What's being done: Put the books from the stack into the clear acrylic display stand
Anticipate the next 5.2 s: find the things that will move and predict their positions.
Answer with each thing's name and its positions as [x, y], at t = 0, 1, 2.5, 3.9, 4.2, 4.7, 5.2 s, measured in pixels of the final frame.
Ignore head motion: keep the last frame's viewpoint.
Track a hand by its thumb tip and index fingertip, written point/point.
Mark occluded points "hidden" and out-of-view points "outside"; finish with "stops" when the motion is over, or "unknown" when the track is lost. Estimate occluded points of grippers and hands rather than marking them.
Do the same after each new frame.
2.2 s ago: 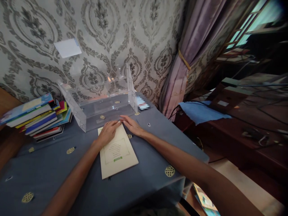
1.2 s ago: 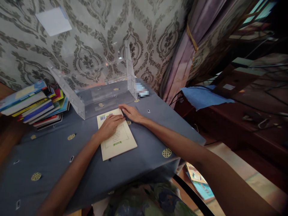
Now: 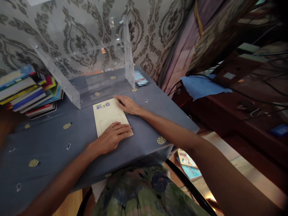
cream and green paperback book: [112, 121] [112, 121] [112, 121] [112, 121] [111, 123] [114, 133] [118, 152]
left hand: [119, 135]/[133, 134] [101, 147]/[112, 145] [94, 151]/[105, 146] [120, 115]/[124, 108] [107, 116]/[110, 108] [108, 123]/[110, 112] [113, 139]/[116, 127]
right hand: [117, 103]/[113, 98] [128, 133]/[119, 127] [130, 152]/[121, 137] [132, 152]/[121, 139] [131, 149]/[120, 136] [132, 166]/[123, 146] [136, 172]/[130, 168]

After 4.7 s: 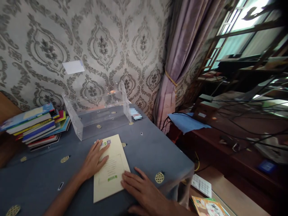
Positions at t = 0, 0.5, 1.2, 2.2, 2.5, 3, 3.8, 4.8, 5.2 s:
cream and green paperback book: [111, 166] [113, 190] [103, 138] [110, 153] stops
left hand: [106, 155]/[108, 144] [109, 175]/[113, 160] [92, 149]/[99, 143] [95, 147]/[97, 146] [97, 143]/[100, 138] [97, 143]/[100, 138] [101, 140]/[104, 137] [110, 134]/[116, 132] [110, 135]/[116, 132]
right hand: [127, 214]/[119, 184] outside/[125, 211] [117, 138]/[115, 136] [120, 143]/[124, 146] [105, 147]/[103, 144] [96, 149]/[97, 137] [117, 128]/[114, 128] [119, 134]/[115, 132] [122, 140]/[117, 138]

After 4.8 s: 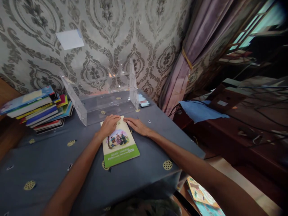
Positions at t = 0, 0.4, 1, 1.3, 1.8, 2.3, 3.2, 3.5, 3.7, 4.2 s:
left hand: [116, 121]/[122, 119] [116, 122]/[122, 119] [116, 121]/[122, 119] [116, 121]/[121, 120] [117, 126]/[123, 124] [127, 153]/[136, 153] [102, 173]/[116, 167] [104, 173]/[116, 167] [105, 173]/[116, 167] [104, 170]/[115, 167]
right hand: [127, 121]/[121, 120] [129, 128]/[123, 126] [136, 146]/[127, 143] [142, 158]/[131, 152] [142, 160]/[131, 155] [144, 160]/[133, 155] [142, 163]/[134, 158] [115, 190]/[109, 164] [118, 187]/[112, 159] [129, 176]/[123, 153]

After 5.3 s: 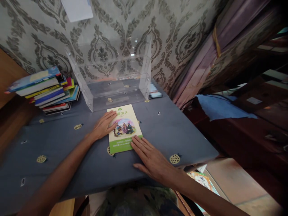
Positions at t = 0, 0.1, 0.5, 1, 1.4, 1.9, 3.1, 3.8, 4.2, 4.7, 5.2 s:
cream and green paperback book: [125, 127] [125, 127] [125, 127] [125, 127] [125, 127] [125, 127] [124, 133] [121, 133] [115, 129] [112, 129] [111, 130]
left hand: [116, 123]/[118, 114] [116, 123]/[118, 114] [116, 123]/[118, 114] [116, 123]/[118, 114] [117, 123]/[118, 114] [114, 122]/[112, 113] [110, 120]/[110, 114] [110, 122]/[111, 113] [104, 117]/[105, 110] [102, 114]/[103, 109] [100, 114]/[102, 112]
right hand: [133, 164]/[128, 143] [133, 165]/[128, 143] [127, 164]/[122, 142] [120, 143]/[117, 127] [121, 117]/[122, 107] [127, 124]/[128, 113] [127, 126]/[129, 116] [128, 125]/[128, 113] [128, 123]/[125, 119] [126, 124]/[125, 120] [126, 126]/[123, 122]

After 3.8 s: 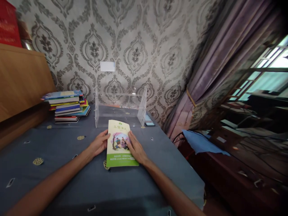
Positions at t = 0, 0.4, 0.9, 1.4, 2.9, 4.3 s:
cream and green paperback book: [121, 144] [118, 139] [116, 138] [116, 138] [120, 142] [121, 142]
left hand: [113, 135]/[114, 129] [108, 131]/[109, 126] [107, 128]/[108, 124] [106, 127]/[108, 126] [107, 149]/[115, 148] [108, 150]/[116, 150]
right hand: [126, 141]/[127, 132] [128, 137]/[124, 136] [126, 137]/[124, 136] [126, 138]/[123, 137] [129, 144]/[123, 142] [123, 147]/[123, 134]

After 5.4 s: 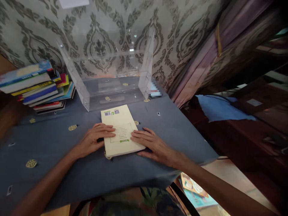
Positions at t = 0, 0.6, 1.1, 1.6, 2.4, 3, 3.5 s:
cream and green paperback book: [121, 130] [118, 108] [112, 97] [115, 96] outside outside [135, 6]
left hand: [109, 138]/[116, 135] [103, 110]/[106, 107] [97, 97]/[99, 95] [101, 94]/[107, 91] outside outside outside/[122, 4]
right hand: [138, 152]/[130, 138] [130, 110]/[126, 104] [126, 96]/[124, 96] [128, 94]/[126, 94] outside outside unknown

